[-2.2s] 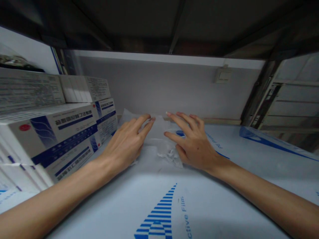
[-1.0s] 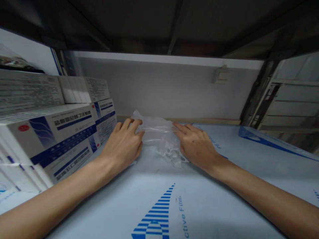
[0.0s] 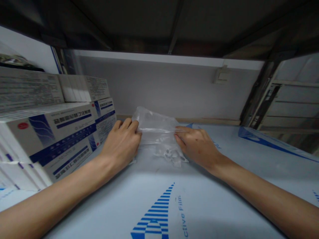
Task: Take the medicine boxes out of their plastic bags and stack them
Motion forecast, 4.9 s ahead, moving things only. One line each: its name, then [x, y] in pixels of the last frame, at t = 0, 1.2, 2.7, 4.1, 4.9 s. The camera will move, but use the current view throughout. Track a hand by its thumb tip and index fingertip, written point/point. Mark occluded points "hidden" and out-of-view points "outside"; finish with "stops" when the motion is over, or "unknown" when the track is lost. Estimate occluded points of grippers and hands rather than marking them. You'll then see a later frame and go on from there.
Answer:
clear plastic bag: [156, 136] [158, 138] [163, 136] [184, 177] [135, 164]
left hand: [136, 137]/[136, 139] [135, 135]/[138, 136] [145, 140]/[148, 124] unknown
right hand: [178, 136]/[175, 137] [184, 136]/[174, 128] [183, 139]/[178, 113] [245, 195]/[198, 154] [168, 192]/[148, 155]

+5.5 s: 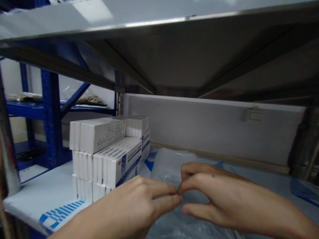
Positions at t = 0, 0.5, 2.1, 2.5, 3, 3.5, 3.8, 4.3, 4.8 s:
clear plastic bag: [187, 227] [187, 227] [187, 227] [187, 227] [186, 230] [195, 215] [199, 223] [199, 214] [195, 218]
bundle of white medicine boxes: [97, 133] [107, 132] [187, 211] [187, 213] stops
left hand: [161, 206]/[180, 211] [94, 131]/[86, 110] [154, 228]/[166, 176] [141, 202]/[151, 194] [143, 195]/[141, 203] [154, 169]/[163, 174] [215, 203]/[214, 186] [209, 171]/[204, 189] [206, 187]/[216, 187]
right hand: [187, 213]/[179, 197] [120, 178]/[117, 171] [225, 235]/[202, 188] [213, 182]/[206, 176] [212, 192]/[201, 185] [220, 167]/[221, 158] [213, 187]/[209, 180] [210, 176]/[211, 176] [202, 183]/[207, 177]

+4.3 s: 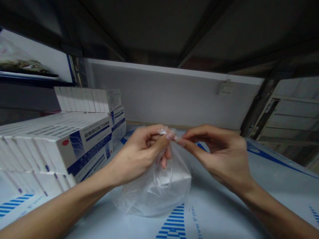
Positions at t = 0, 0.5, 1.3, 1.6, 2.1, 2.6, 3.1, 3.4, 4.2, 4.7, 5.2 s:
clear plastic bag: [157, 183] [156, 187] [162, 190] [150, 193] [184, 190] [217, 137] [221, 142] stops
bundle of white medicine boxes: [160, 186] [160, 186] [160, 186] [160, 186] [188, 194] [220, 140] [222, 144] stops
clear plastic bag: [150, 140] [150, 140] [150, 140] [150, 140] [162, 148] [168, 152] [166, 152] [165, 147] [165, 143] [165, 148] [168, 146]
left hand: [178, 136]/[172, 155] [174, 152]/[184, 151] [140, 198]/[136, 212] [144, 187]/[135, 193] [163, 119]/[157, 131] [170, 147]/[171, 139] [158, 158]/[163, 148] [157, 148]/[159, 151] [152, 140]/[159, 139] [158, 133]/[159, 134] [162, 137]/[163, 137]
right hand: [179, 141]/[180, 141] [172, 150]/[177, 143] [175, 150]/[173, 153] [169, 149]/[161, 145] [199, 194]/[172, 144] [209, 128]/[215, 124] [191, 130]/[191, 127] [186, 137]/[186, 137] [184, 143]/[181, 142] [178, 146]/[172, 134] [176, 157]/[178, 157]

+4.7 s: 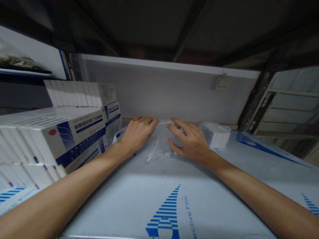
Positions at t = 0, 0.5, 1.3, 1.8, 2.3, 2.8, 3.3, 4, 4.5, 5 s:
clear plastic bag: [159, 141] [162, 139] [165, 138] [166, 137] [166, 138] [164, 138] [165, 137] [164, 135] [165, 135] [166, 139]
left hand: [151, 126]/[153, 127] [156, 130]/[157, 130] [148, 128]/[156, 127] [149, 132]/[155, 133] [147, 131]/[154, 129] [149, 131]/[152, 128] [145, 128]/[154, 123] [140, 130]/[152, 120] [146, 130]/[153, 120] [147, 146]/[156, 133]
right hand: [171, 138]/[165, 126] [170, 149]/[172, 149] [184, 134]/[173, 122] [184, 134]/[177, 132] [183, 134]/[174, 131] [183, 134]/[172, 126] [184, 134]/[177, 130] [187, 134]/[176, 121] [188, 135]/[178, 122] [181, 146]/[176, 134]

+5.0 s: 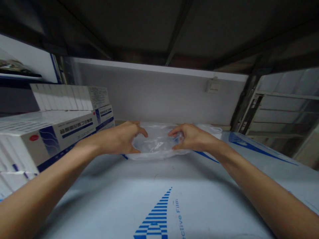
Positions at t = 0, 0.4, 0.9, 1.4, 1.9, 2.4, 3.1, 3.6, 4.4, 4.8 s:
clear plastic bag: [158, 141] [159, 173] [159, 171] [159, 171] [159, 171] [159, 171] [159, 171] [159, 171] [156, 181] [154, 185]
bundle of white medicine boxes: [92, 98] [92, 98] [92, 98] [85, 98] [85, 99] [92, 93] [178, 116] [178, 143] [153, 163] [151, 166]
left hand: [139, 149]/[148, 136] [131, 183]/[145, 161] [157, 137]/[156, 135] [83, 91]/[69, 80] [97, 105]/[88, 81] [88, 93]/[109, 69] [145, 117]/[145, 50] [153, 172]/[177, 121] [134, 179]/[149, 149] [133, 181]/[148, 152]
right hand: [174, 148]/[169, 136] [188, 186]/[170, 163] [162, 159]/[158, 154] [104, 116]/[99, 115] [113, 118]/[109, 116] [137, 103]/[135, 84] [203, 126]/[185, 102] [206, 152]/[198, 117] [194, 166]/[178, 148] [188, 175]/[175, 160]

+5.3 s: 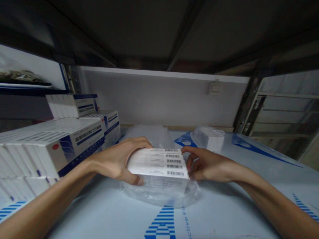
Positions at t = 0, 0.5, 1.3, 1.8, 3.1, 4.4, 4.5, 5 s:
clear plastic bag: [162, 193] [164, 187] [165, 183] [164, 182] [168, 191] [165, 169] [163, 165] [161, 166]
bundle of white medicine boxes: [159, 171] [160, 168] [160, 166] [159, 167] [157, 178] stops
left hand: [141, 185]/[152, 158] [144, 183]/[153, 157] [147, 181]/[154, 154] [146, 181]/[154, 155] [132, 175]/[121, 172] unknown
right hand: [193, 181]/[178, 159] [196, 179]/[191, 162] [197, 180]/[200, 174] [193, 159]/[194, 157] [219, 209]/[217, 192] [222, 129]/[219, 145] [226, 122]/[220, 137] [197, 117]/[212, 116]

